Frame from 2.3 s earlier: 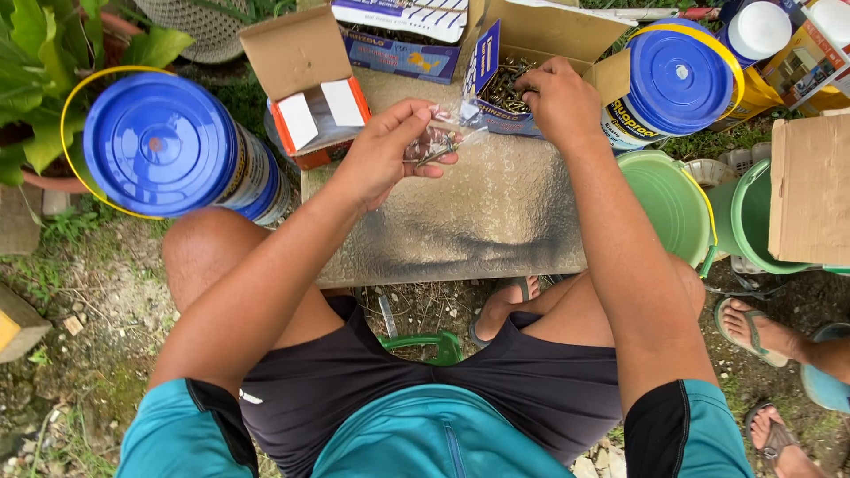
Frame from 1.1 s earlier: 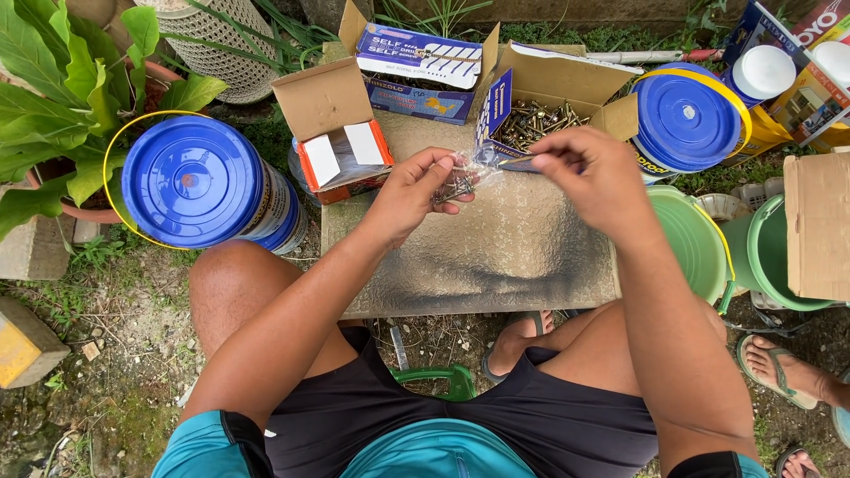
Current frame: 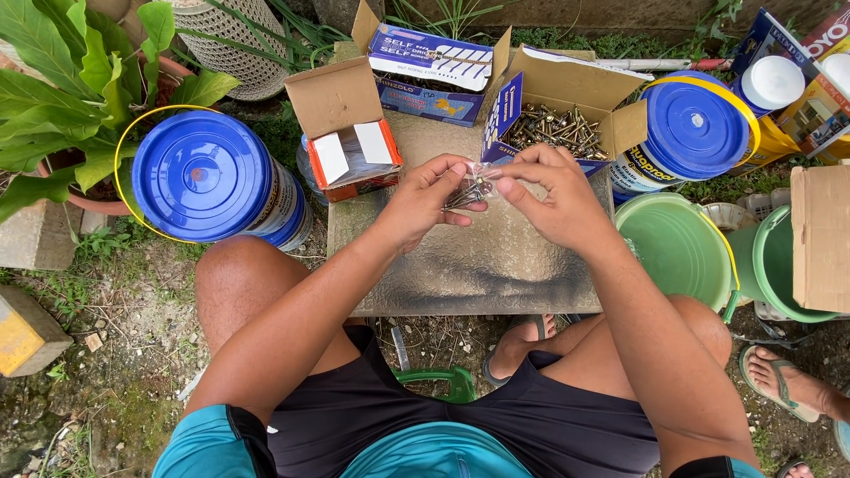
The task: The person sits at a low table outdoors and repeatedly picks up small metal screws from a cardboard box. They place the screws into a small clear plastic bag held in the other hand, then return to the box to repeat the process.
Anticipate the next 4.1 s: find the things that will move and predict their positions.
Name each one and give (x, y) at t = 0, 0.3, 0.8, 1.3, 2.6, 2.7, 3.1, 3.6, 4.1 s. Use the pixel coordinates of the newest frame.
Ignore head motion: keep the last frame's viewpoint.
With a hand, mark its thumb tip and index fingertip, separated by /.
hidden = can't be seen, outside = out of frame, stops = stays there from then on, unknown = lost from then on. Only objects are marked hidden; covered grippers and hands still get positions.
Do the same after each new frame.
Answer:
metal screw: hidden hidden hidden hidden (522, 169) (512, 165) (516, 169) (488, 182) hidden
right hand: (503, 181)/(492, 175) (502, 187)/(497, 180) (582, 142)/(582, 129) (555, 140)/(550, 135) (533, 163)/(530, 149) (528, 161)/(524, 150) (536, 171)/(524, 160) (496, 182)/(501, 169) (491, 186)/(492, 175)

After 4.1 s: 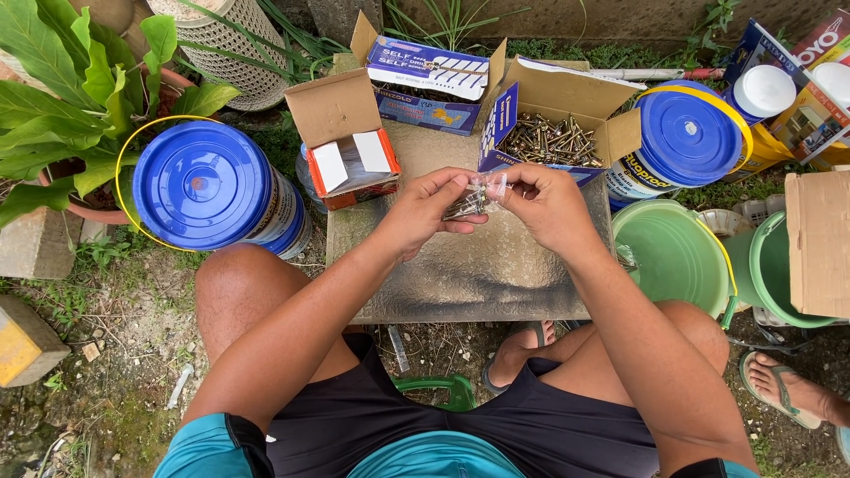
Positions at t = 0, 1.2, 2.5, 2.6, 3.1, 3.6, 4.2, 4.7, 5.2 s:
small clear plastic bag: (473, 198) (464, 187) (463, 186) (463, 186) (463, 185) (461, 184) (460, 187) stops
metal screw: hidden hidden hidden hidden (563, 128) (510, 159) (486, 177) hidden hidden
left hand: (464, 176)/(482, 178) (448, 166)/(468, 165) (448, 166)/(468, 167) (447, 166)/(467, 166) (447, 164)/(467, 163) (444, 162)/(465, 162) (449, 166)/(469, 165) stops
right hand: (488, 193)/(490, 182) (552, 152)/(563, 136) (536, 146)/(537, 143) (539, 142)/(539, 140) (572, 108)/(568, 106) (547, 153)/(536, 145) (493, 183)/(500, 168) (483, 180)/(488, 175) (481, 183)/(483, 179)

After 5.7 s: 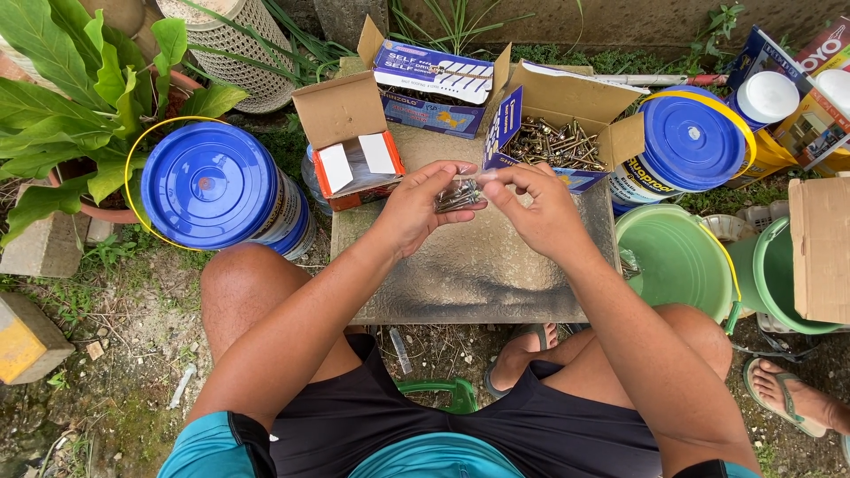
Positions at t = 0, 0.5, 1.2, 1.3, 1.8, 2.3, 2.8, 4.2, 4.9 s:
small clear plastic bag: (464, 193) (470, 193) (484, 201) (492, 204) (498, 179) (504, 183) (502, 185) (503, 170) (496, 194)
left hand: (453, 169)/(475, 167) (463, 173)/(482, 170) (493, 194)/(505, 183) (496, 199)/(505, 186) (488, 173)/(493, 161) (499, 188)/(491, 173) (495, 186)/(490, 166) (487, 167)/(484, 144) (489, 182)/(487, 170)
right hand: (486, 185)/(484, 180) (483, 194)/(486, 183) (502, 187)/(498, 183) (513, 185)/(508, 181) (507, 189)/(516, 158) (519, 168)/(518, 165) (511, 172)/(514, 164) (505, 183)/(510, 175) (511, 179)/(506, 169)

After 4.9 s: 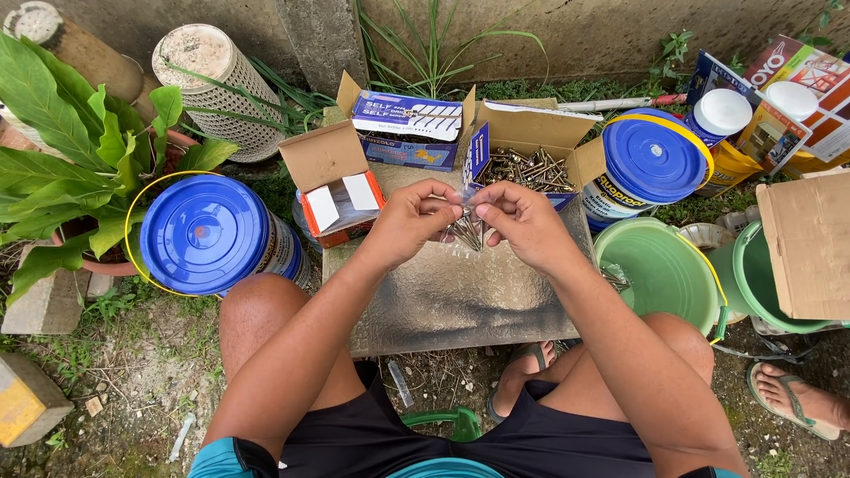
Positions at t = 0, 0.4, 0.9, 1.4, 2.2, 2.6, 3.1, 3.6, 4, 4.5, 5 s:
small clear plastic bag: (466, 222) (465, 221) (473, 204) (489, 205) hidden hidden hidden hidden hidden hidden hidden
small clear plastic bag: hidden hidden hidden hidden hidden hidden hidden hidden hidden (389, 180) (427, 211)
left hand: (458, 212)/(456, 201) (450, 208)/(446, 199) (458, 208)/(455, 188) (474, 215)/(457, 182) (443, 195)/(442, 187) (441, 194)/(442, 190) (410, 185)/(402, 170) (329, 212)/(328, 217) (374, 240)/(341, 221) (391, 193)/(384, 186) (432, 203)/(430, 195)
right hand: (479, 207)/(474, 199) (491, 215)/(467, 200) (485, 205)/(478, 199) (500, 212)/(499, 205) (687, 244)/(685, 247) (535, 190)/(533, 184) (504, 183)/(506, 176) (502, 186)/(503, 181) (512, 184)/(514, 175) (525, 168)/(529, 162) (525, 177)/(519, 156)

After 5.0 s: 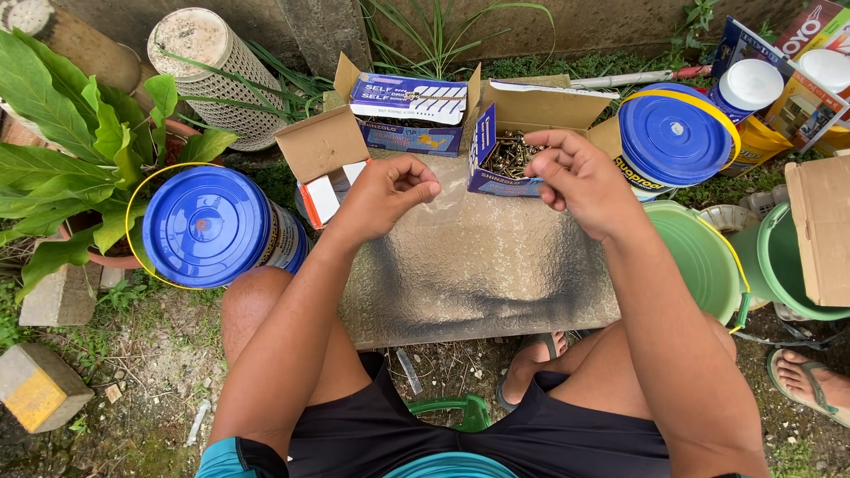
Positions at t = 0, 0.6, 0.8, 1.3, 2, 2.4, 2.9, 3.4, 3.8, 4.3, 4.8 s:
small clear plastic bag: (432, 199) (472, 218) (474, 219) (476, 224) (459, 225) (463, 215) (461, 219) (463, 231) (465, 221) (474, 199) (474, 190)
metal screw: (534, 149) (487, 206) (494, 206) (490, 207) (474, 206) (470, 208) (469, 211) (472, 223) (459, 230) (468, 223) (464, 212)
left hand: (436, 190)/(435, 183) (469, 225)/(464, 216) (470, 229)/(465, 222) (476, 212)/(478, 211) (472, 195)/(476, 196) (470, 190)/(474, 185) (470, 187)/(472, 187) (473, 194)/(474, 190) (468, 197)/(471, 189) (469, 196)/(472, 197) (462, 188)/(464, 189)
right hand: (536, 161)/(530, 139) (504, 201)/(484, 199) (502, 211)/(493, 203) (489, 216)/(492, 191) (488, 206)/(488, 195) (485, 209)/(483, 200) (482, 212)/(482, 191) (495, 209)/(495, 207) (473, 229)/(475, 216) (506, 188)/(495, 198) (541, 161)/(545, 155)

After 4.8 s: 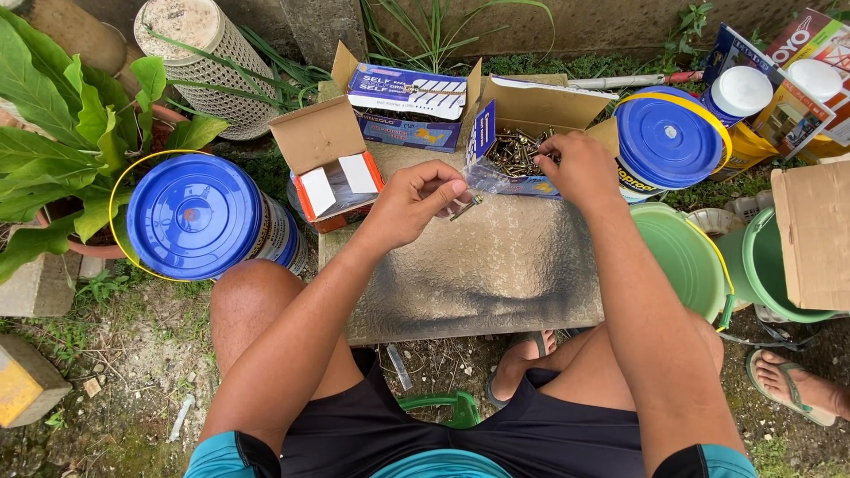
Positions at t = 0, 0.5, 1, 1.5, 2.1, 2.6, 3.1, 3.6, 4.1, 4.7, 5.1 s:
small clear plastic bag: (475, 187) (476, 188) (476, 190) (469, 206) (471, 205) (470, 207) (460, 183) (458, 180) (452, 179) (454, 179) (464, 188)
metal screw: hidden hidden (521, 163) (481, 200) hidden hidden hidden hidden hidden hidden hidden
metal screw: hidden hidden hidden hidden hidden hidden hidden hidden hidden (528, 154) (515, 177)
left hand: (464, 184)/(466, 186) (463, 184)/(466, 186) (464, 186)/(468, 186) (470, 194)/(474, 193) (471, 191)/(474, 193) (473, 196)/(470, 200) (451, 173)/(454, 176) (450, 170)/(453, 174) (442, 166)/(448, 171) (443, 166)/(449, 172) (455, 178)/(461, 181)
right hand: (540, 160)/(544, 154) (552, 165)/(552, 162) (539, 159)/(542, 140) (489, 204)/(495, 195) (490, 216)/(489, 206) (492, 207)/(492, 207) (543, 152)/(538, 145) (516, 166)/(515, 161) (528, 156)/(530, 155) (532, 163)/(529, 136) (529, 171)/(529, 154)

